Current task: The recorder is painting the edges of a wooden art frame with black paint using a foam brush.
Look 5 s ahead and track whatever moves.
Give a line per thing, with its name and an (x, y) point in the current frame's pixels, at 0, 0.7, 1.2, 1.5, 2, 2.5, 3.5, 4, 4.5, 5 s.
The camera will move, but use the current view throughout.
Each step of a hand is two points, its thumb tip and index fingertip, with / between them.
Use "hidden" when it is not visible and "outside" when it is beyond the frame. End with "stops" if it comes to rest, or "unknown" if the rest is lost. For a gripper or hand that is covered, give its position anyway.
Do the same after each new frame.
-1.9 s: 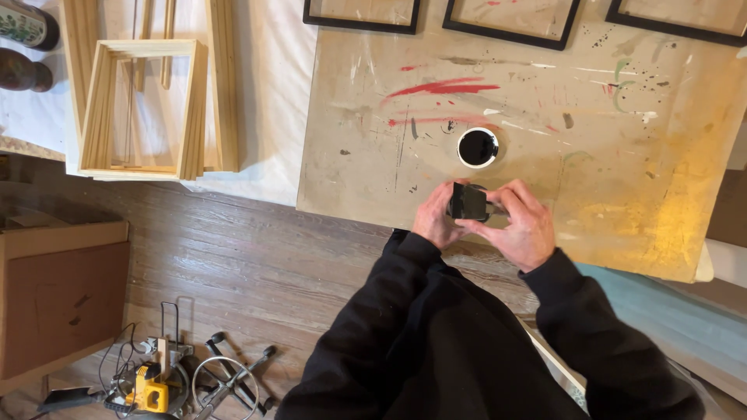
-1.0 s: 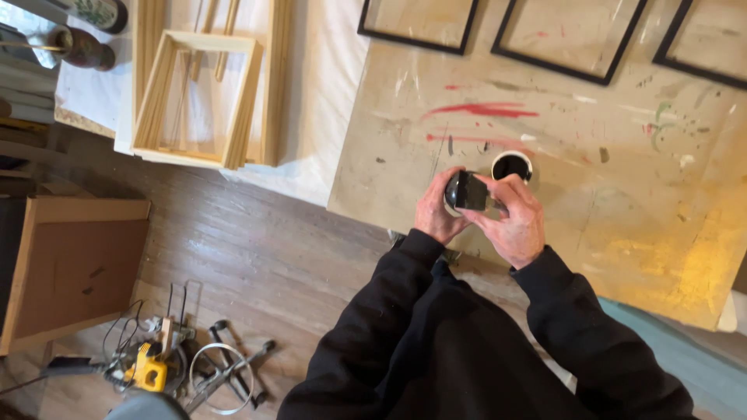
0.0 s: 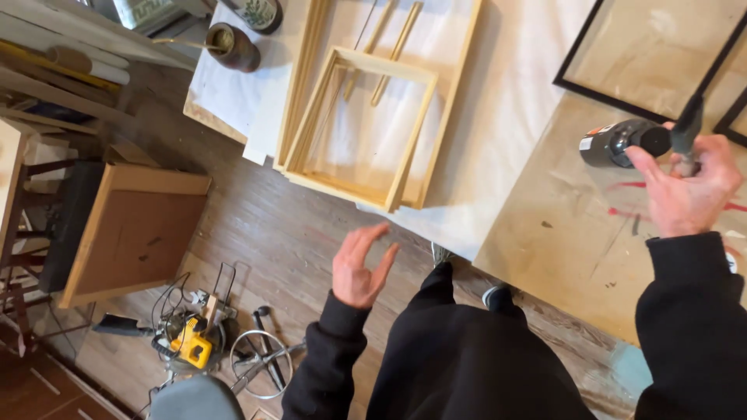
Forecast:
black foam brush with wooden handle: (686, 138) (729, 164) outside outside outside outside outside outside outside outside
light wooden art frame: (356, 126) (357, 121) (379, 127) (468, 235) (696, 303) (701, 311) (705, 305) (699, 301) (683, 300) (676, 299)
small white cup of black paint: (732, 259) (732, 259) (732, 259) (732, 259) (732, 259) (732, 259) (743, 281) outside stops
left hand: (394, 245)/(385, 225) (387, 209)/(378, 187) (391, 218)/(385, 200) outside/(417, 392) outside/(629, 395) (641, 407)/(648, 378) (644, 403)/(645, 373) (638, 400)/(644, 368) (625, 388)/(637, 364) (614, 377)/(639, 363)
right hand: (631, 151)/(668, 147) (670, 177)/(708, 167) outside outside outside outside (708, 290)/(728, 242) outside outside outside

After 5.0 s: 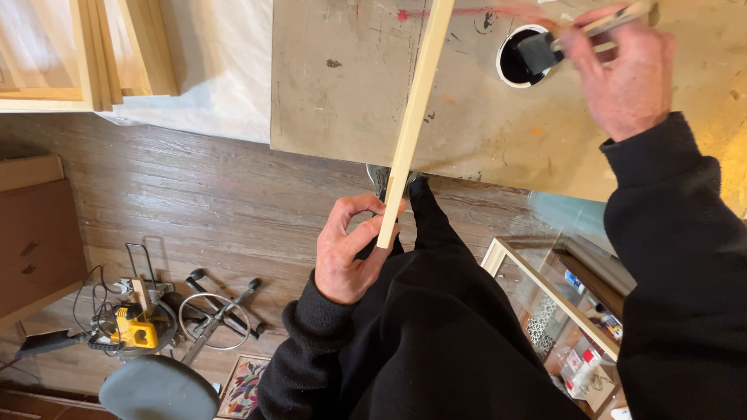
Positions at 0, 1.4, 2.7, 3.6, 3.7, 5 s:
black foam brush with wooden handle: (565, 41) (610, 89) (410, 160) (404, 167) (405, 167) (494, 36)
light wooden art frame: (416, 111) (412, 117) (417, 127) (419, 126) (420, 126) (427, 113)
left hand: (392, 234)/(399, 208) (386, 229)/(373, 213) (383, 230)/(372, 218) stops
right hand: (571, 40)/(571, 40) (629, 77)/(624, 76) (419, 159)/(415, 146) (407, 163)/(407, 149) (406, 166)/(406, 152) (486, 43)/(498, 35)

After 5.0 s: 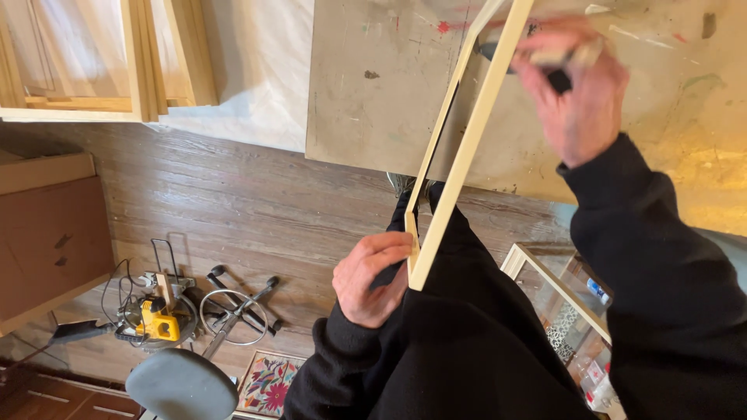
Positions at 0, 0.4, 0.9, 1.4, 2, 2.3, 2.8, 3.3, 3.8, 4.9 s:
black foam brush with wooden handle: (531, 55) (476, 68) (474, 62) (475, 60) (462, 109) (464, 105) (477, 177) (455, 176) (460, 171) (568, 106)
light wooden art frame: (460, 134) (459, 130) (456, 130) (456, 130) (454, 131) (455, 131) (453, 131) (454, 133) (453, 131) (439, 155)
left hand: (415, 254)/(402, 244) (420, 257)/(408, 244) (419, 258)/(409, 245) (419, 258)/(409, 246) (418, 257)/(406, 244) (417, 258)/(404, 246) (417, 257)/(406, 244) (415, 259)/(403, 245) (411, 256)/(401, 246) (426, 227)/(413, 172)
right hand: (522, 61)/(535, 54) (476, 104)/(473, 85) (472, 98)/(473, 80) (474, 89)/(472, 71) (476, 138)/(465, 123) (477, 133)/(471, 117) (476, 202)/(471, 176) (450, 189)/(447, 172) (451, 189)/(451, 171) (570, 89)/(578, 94)

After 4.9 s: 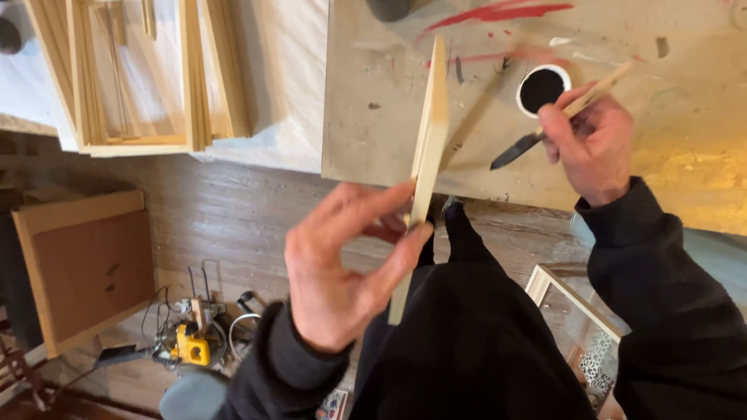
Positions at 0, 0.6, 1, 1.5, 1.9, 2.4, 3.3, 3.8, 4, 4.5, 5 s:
black foam brush with wooden handle: (549, 126) (466, 183) (466, 187) (467, 193) (480, 174) (501, 143) (479, 129) (473, 134) (468, 129) (465, 171) (458, 237)
light wooden art frame: (425, 169) (433, 179) (434, 187) (439, 183) (439, 174) (437, 170) (446, 165) stops
left hand: (418, 231)/(404, 184) (447, 162)/(444, 122) (458, 169)/(450, 125) (462, 172)/(455, 124) (466, 168)/(455, 116) (461, 167)/(453, 118) (471, 162)/(459, 122) (472, 162)/(461, 120) (469, 162)/(459, 118) (472, 164)/(459, 124) (470, 167)/(459, 126)
right hand: (549, 112)/(557, 116) (466, 183)/(470, 175) (454, 194)/(461, 186) (454, 199)/(454, 183) (475, 152)/(479, 144) (489, 134)/(492, 120) (471, 159)/(479, 144) (472, 166)/(469, 153) (468, 164)/(466, 144) (470, 197)/(463, 179) (461, 217)/(450, 190)

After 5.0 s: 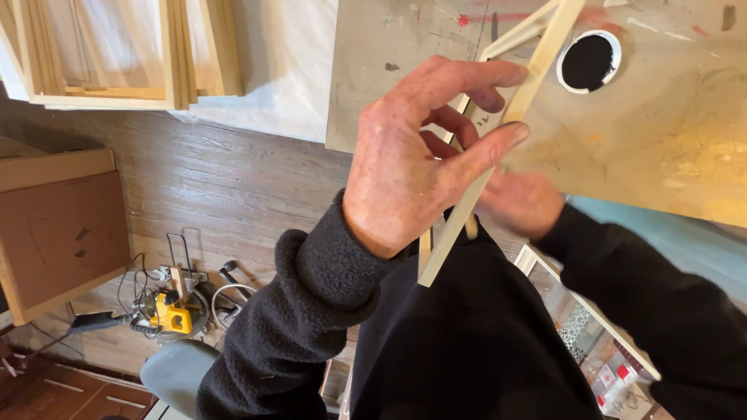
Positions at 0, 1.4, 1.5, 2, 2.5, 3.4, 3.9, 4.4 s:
black foam brush with wooden handle: (469, 216) (655, 33) (655, 33) (659, 33) (556, 101) (484, 148) (474, 155) (476, 151)
light wooden art frame: (486, 138) (477, 146) (475, 142) (471, 138) (523, 106) (478, 107) stops
left hand: (520, 136)/(514, 82) (511, 144)/(508, 87) (478, 148)/(476, 100) (412, 215)/(415, 201) (425, 248)/(434, 231) (443, 179)/(448, 156) stops
right hand: (474, 194)/(465, 165) (588, 41)/outside (586, 36)/outside (574, 34)/(597, 1) unknown

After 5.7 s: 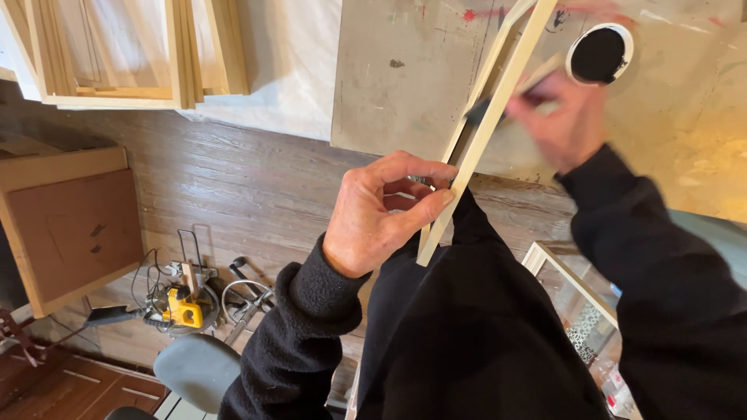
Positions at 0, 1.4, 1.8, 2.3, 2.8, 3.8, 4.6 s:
black foam brush with wooden handle: (509, 98) (524, 84) (517, 55) (514, 53) (496, 102) (668, 5) (655, 12)
light wooden art frame: (479, 123) (488, 110) (492, 110) (488, 112) (490, 112) (487, 110) (486, 125)
left hand: (444, 199)/(449, 175) (448, 200)/(453, 179) (450, 201)/(455, 177) (449, 199)/(453, 177) (449, 200)/(453, 178) (446, 202)/(452, 181) (421, 231)/(427, 219)
right hand: (506, 104)/(513, 95) (526, 93)/(538, 82) (510, 84)/(514, 75) (507, 86)/(507, 75) (504, 124)/(497, 108) outside (586, 22)/outside

